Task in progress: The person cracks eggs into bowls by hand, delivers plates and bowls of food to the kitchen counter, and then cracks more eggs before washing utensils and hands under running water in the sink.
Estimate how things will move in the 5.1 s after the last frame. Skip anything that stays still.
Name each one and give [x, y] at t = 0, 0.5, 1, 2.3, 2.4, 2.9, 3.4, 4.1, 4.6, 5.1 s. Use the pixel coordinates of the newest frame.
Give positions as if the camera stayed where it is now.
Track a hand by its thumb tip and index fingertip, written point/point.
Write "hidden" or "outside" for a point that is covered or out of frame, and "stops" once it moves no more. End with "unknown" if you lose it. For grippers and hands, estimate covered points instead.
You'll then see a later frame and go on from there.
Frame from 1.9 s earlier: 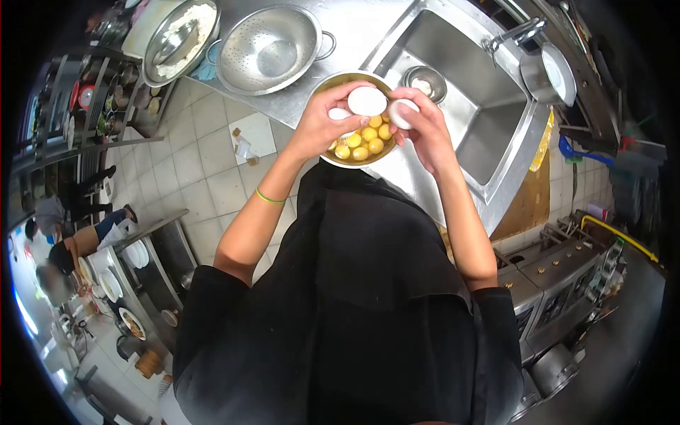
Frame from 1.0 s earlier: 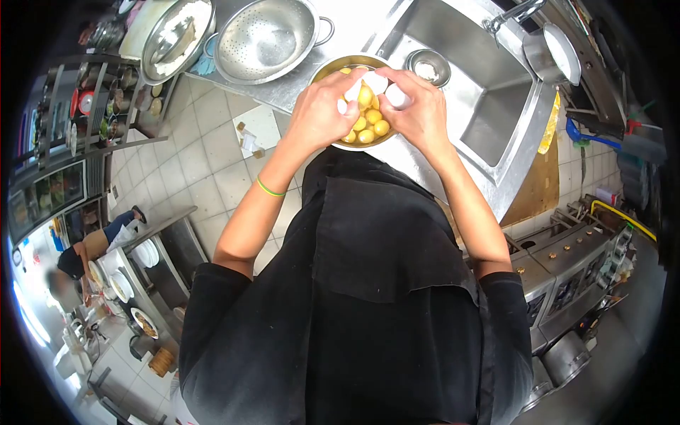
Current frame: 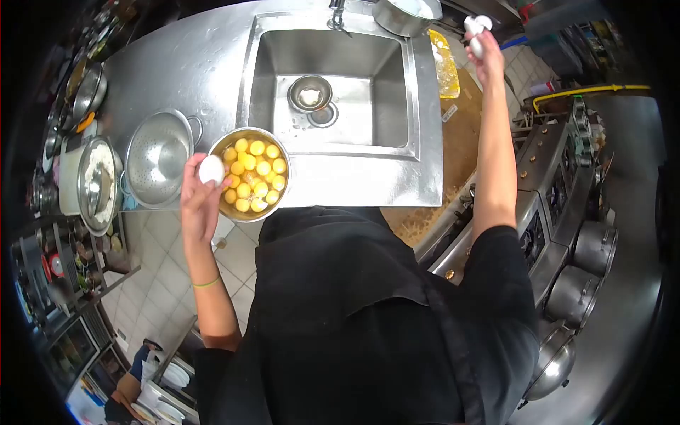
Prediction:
white egg: [211, 170] [228, 175] [237, 169] [319, 96] [413, 42] hidden hidden hidden hidden hidden
white egg: [477, 47] [448, 97] [282, 132] [324, 119] [413, 71] [435, 107] [366, 127] [232, 168] [225, 164] [529, 42]
left hand: [206, 171]/[206, 150] [233, 183]/[222, 156] [245, 177]/[234, 151] [251, 164]/[212, 115] [252, 162]/[208, 115] [258, 206]/[212, 184] [302, 173]/[283, 134] [234, 177]/[228, 157] [226, 174]/[211, 142] [222, 238]/[204, 228]
right hand: [478, 37]/[473, 32] [447, 93]/[445, 83] [278, 138]/[271, 121] [321, 110]/[316, 84] [418, 58]/[422, 37] [430, 107]/[431, 94] [363, 128]/[355, 116] [240, 172]/[228, 154] [253, 159]/[220, 154] [511, 52]/[526, 51]

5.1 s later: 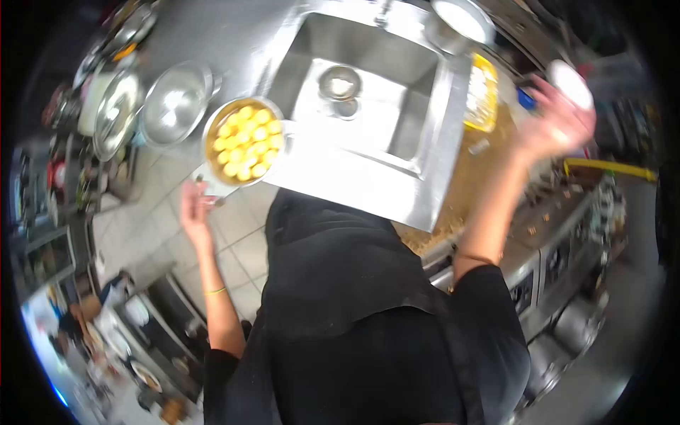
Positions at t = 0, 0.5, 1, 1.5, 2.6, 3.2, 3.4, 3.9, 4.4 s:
steel pot of whole egg yolks: [245, 142] [245, 142] [255, 140] [216, 71] [156, 41] stops
steel pot of beaten egg: hidden hidden hidden hidden [132, 5] [134, 0] outside outside [379, 103]
left hand: [204, 194]/[193, 179] [252, 247]/[271, 247] [209, 263]/[208, 258] [182, 251]/[183, 246] [121, 202]/[123, 198] [121, 221]/[122, 219] [120, 209]/[123, 207] [159, 217]/[162, 211] [188, 247]/[189, 240]
right hand: [545, 90]/[563, 93] [376, 137]/[378, 123] [287, 155]/[289, 152] [270, 84]/[278, 87] outside outside outside outside [408, 111]/[416, 121]

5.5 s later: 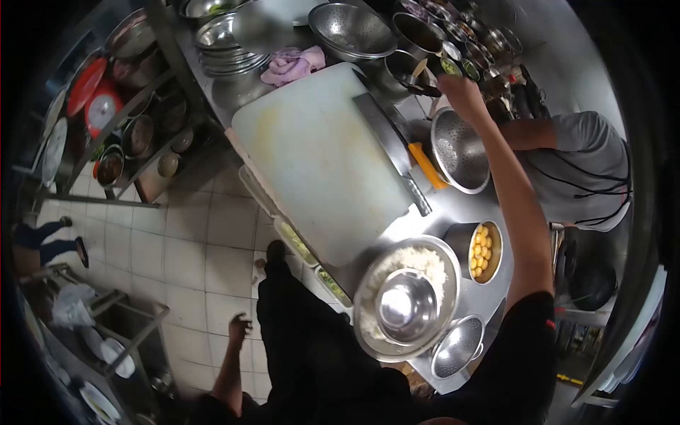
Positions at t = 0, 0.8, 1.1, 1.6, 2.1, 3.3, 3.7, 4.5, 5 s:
large metal fork: hidden [398, 72] [400, 69] [533, 84] [438, 164] [521, 293] [509, 280] [526, 321] [504, 325]
left hand: [246, 319]/[245, 311] [233, 312]/[237, 310] [236, 309]/[239, 306] [226, 277]/[226, 271] [277, 31]/[285, 16] outside [286, 178]/[297, 164] [481, 375]/[486, 365] [504, 327]/[501, 330]
right hand: [445, 85]/[442, 80] [425, 85]/[413, 80] [425, 84]/[422, 78] [551, 109]/[559, 99] [450, 198]/[447, 174] [526, 313]/[526, 314] [519, 293]/[519, 290] [521, 336]/[521, 334] [503, 339]/[502, 338]

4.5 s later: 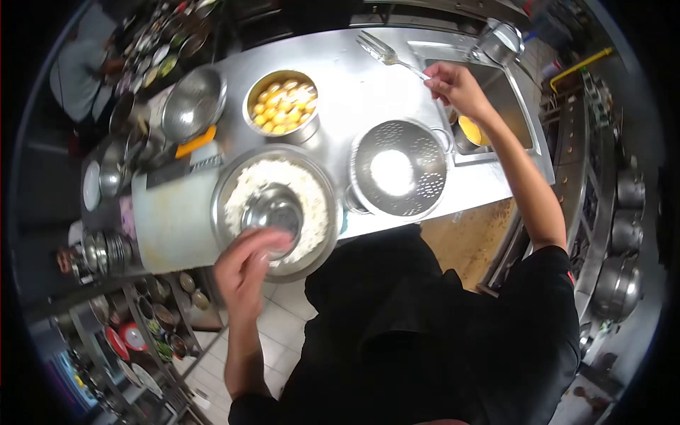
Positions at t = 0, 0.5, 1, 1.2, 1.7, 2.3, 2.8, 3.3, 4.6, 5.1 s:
large metal fork: [402, 63] [455, 78] [477, 82] [474, 94] [482, 99] [485, 108] [484, 101] [471, 114] [488, 134] [487, 177]
soapy blue-green sponge: hidden hidden hidden hidden [513, 60] [479, 117] [508, 68] hidden hidden hidden
left hand: [273, 246]/[280, 225] [461, 78]/[464, 83] [480, 79]/[476, 92] [481, 96]/[477, 99] [480, 99]/[474, 99] [483, 109]/[481, 111] [481, 103]/[476, 102] [466, 125]/[460, 121] [484, 140]/[484, 141] [492, 185]/[490, 188]
right hand: [426, 79]/[426, 76] [485, 85]/[482, 86] [516, 35]/[513, 30] [502, 48]/[494, 30] [514, 64]/[507, 50] [483, 114]/[476, 111] [515, 69]/[511, 62] [480, 91]/[473, 84] [465, 98]/[459, 99] [494, 160]/[486, 149]

